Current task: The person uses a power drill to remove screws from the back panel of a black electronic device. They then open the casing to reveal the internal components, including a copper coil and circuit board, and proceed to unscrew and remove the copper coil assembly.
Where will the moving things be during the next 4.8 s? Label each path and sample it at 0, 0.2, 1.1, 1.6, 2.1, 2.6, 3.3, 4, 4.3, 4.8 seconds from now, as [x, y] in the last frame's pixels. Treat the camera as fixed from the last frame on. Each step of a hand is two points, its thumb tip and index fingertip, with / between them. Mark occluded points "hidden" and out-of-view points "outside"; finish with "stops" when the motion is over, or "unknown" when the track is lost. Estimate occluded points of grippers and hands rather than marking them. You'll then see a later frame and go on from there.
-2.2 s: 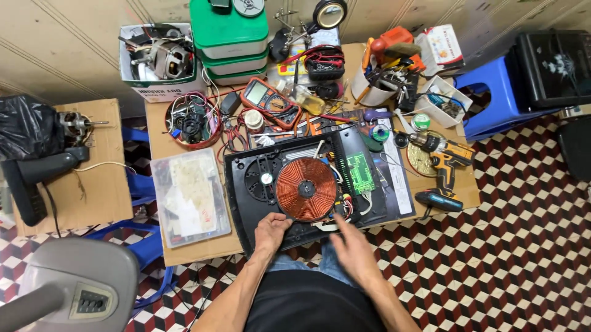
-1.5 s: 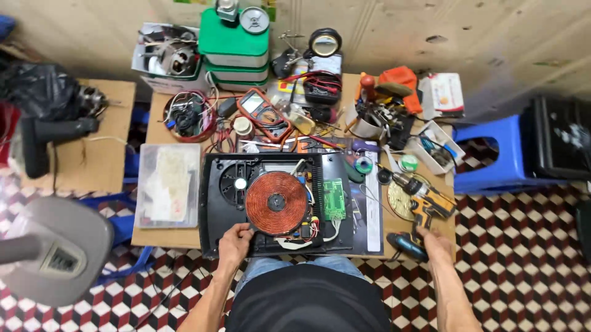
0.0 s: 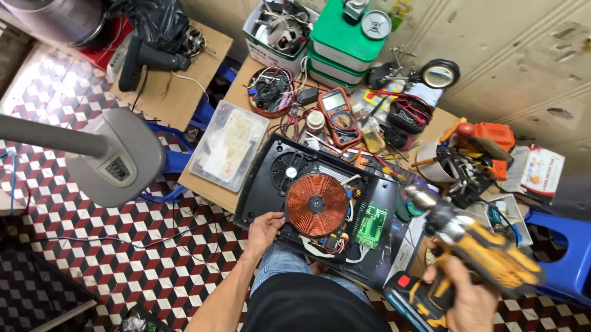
yellow and black cordless drill: [462, 258] [428, 250] [403, 230] [403, 215] [395, 210] [393, 208] [391, 193] [381, 187] stops
left hand: [282, 220]/[282, 215] [281, 221]/[281, 214] [280, 223]/[282, 217] [282, 223]/[283, 219] [281, 222]/[282, 218] [281, 223]/[283, 219] [337, 197]/[335, 188] [345, 193]/[347, 188] stops
right hand: [445, 257]/[453, 236] [410, 250]/[417, 233] [387, 237]/[394, 227] [385, 224]/[391, 216] [377, 220]/[384, 220] [375, 220]/[382, 221] [372, 210]/[377, 199] [363, 206]/[373, 199] [363, 203]/[383, 185] [365, 203]/[371, 205]

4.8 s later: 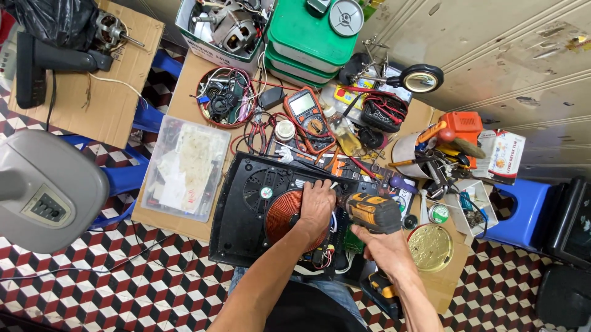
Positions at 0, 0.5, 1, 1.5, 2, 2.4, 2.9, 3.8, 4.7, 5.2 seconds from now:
yellow and black cordless drill: [375, 221] [380, 225] [379, 226] [402, 264] [432, 303] outside outside [413, 292] [390, 266] [381, 255]
left hand: [326, 203]/[328, 198] [326, 205]/[329, 200] [328, 200]/[329, 199] [336, 201]/[333, 196] [334, 234]/[337, 229] [404, 259]/[403, 257] [426, 263]/[427, 263] [332, 266]/[331, 256] [345, 238]/[329, 205] [341, 231]/[339, 222]
right hand: [352, 228]/[358, 225] [355, 229]/[364, 223] [354, 230]/[360, 228] [377, 263]/[382, 254] [406, 298]/[405, 291] outside outside [395, 299]/[392, 288] [377, 277]/[377, 267] [372, 270]/[377, 247]

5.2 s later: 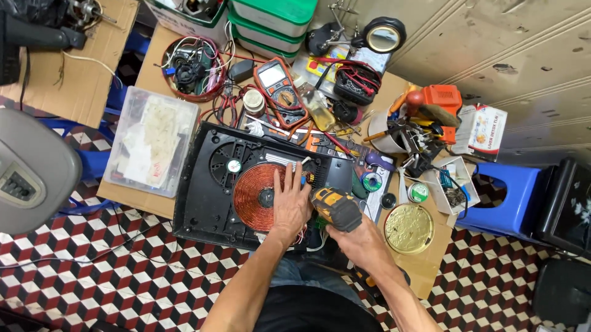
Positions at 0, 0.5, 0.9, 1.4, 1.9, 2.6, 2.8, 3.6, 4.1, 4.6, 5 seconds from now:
yellow and black cordless drill: [338, 214] [333, 213] [332, 213] [336, 213] [331, 217] [337, 223] [365, 248] outside [439, 302] [415, 279] [409, 291]
left hand: [308, 198]/[305, 189] [307, 197]/[305, 187] [307, 194]/[306, 186] [305, 196]/[305, 185] [304, 191]/[300, 184] [304, 190]/[301, 183] [302, 189]/[301, 181] [419, 223]/[422, 216] [323, 249]/[326, 248] [227, 241]/[234, 235] [221, 195]/[221, 189]
right hand: [328, 228]/[336, 207] [324, 225]/[336, 201] [322, 224]/[334, 199] [322, 224]/[339, 203] [319, 225]/[326, 213] [319, 229]/[328, 224] [341, 252]/[342, 243] outside/[441, 326] [425, 285]/[416, 277] [391, 263]/[371, 274] [344, 245]/[338, 251]

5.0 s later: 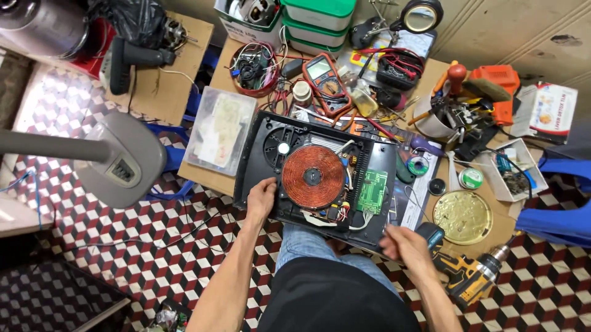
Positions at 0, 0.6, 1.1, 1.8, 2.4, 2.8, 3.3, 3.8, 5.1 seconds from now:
yellow and black cordless drill: [465, 273] [460, 262] [467, 264] [426, 258] [299, 235] [298, 234] [301, 235] [269, 221] [262, 217]
left hand: [273, 183]/[273, 179] [271, 194]/[274, 190] [276, 202]/[275, 193] [281, 202]/[283, 195] [279, 200]/[281, 195] [279, 199]/[280, 193] [280, 200]/[281, 195] [281, 203]/[281, 197] [281, 195]/[282, 190]
right hand: [391, 228]/[385, 235] [453, 266]/[447, 271] [447, 242]/[439, 242] [408, 250]/[412, 237] [293, 247]/[305, 241] [293, 244]/[302, 239] [296, 247]/[305, 240] [270, 236]/[291, 219] [275, 235]/[294, 199]

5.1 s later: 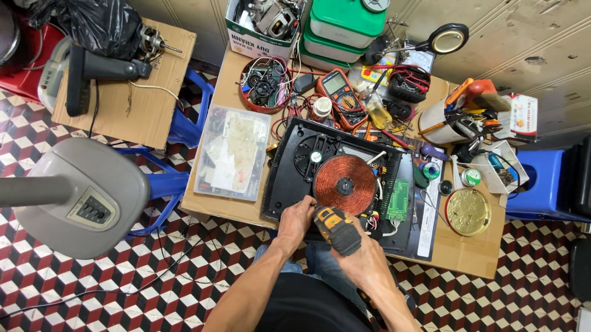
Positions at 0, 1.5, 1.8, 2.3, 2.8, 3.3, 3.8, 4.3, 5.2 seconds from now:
yellow and black cordless drill: [339, 234] [343, 255] [395, 279] [408, 273] [410, 272] [407, 269] [405, 242] [401, 247] [406, 249]
left hand: [312, 207]/[312, 202] [316, 206]/[312, 202] [323, 211]/[317, 208] [363, 222]/[363, 211] [365, 219]/[364, 209] [364, 217]/[364, 210] [366, 218]/[366, 213] stops
right hand: [334, 251]/[346, 211] [337, 268]/[357, 226] [381, 293]/[393, 270] [392, 277]/[391, 271] [393, 276]/[391, 273] [390, 274]/[388, 274] [395, 252]/[407, 228] [390, 256]/[412, 225] [397, 258]/[415, 225]

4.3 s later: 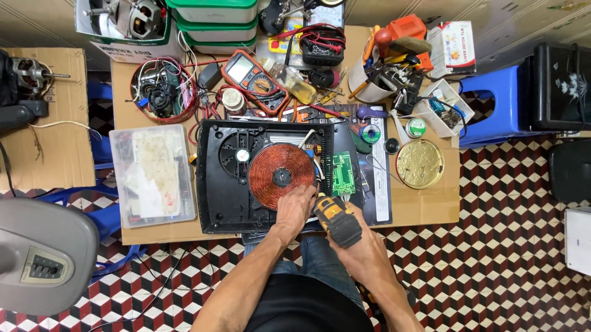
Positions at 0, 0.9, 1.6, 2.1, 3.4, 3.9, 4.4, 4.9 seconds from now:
yellow and black cordless drill: [339, 226] [343, 227] [437, 257] [433, 247] [308, 162] [305, 160] [302, 160] [306, 154]
left hand: [315, 198]/[313, 194] [316, 198]/[314, 192] [404, 173]/[402, 172] [357, 169]/[360, 170] [271, 139]/[270, 133] stops
right hand: [329, 239]/[346, 200] [335, 239]/[348, 199] [417, 260]/[420, 256] [414, 257]/[418, 244] [287, 170]/[287, 166] [284, 168]/[285, 164] [282, 167]/[282, 164] [286, 163]/[286, 158]

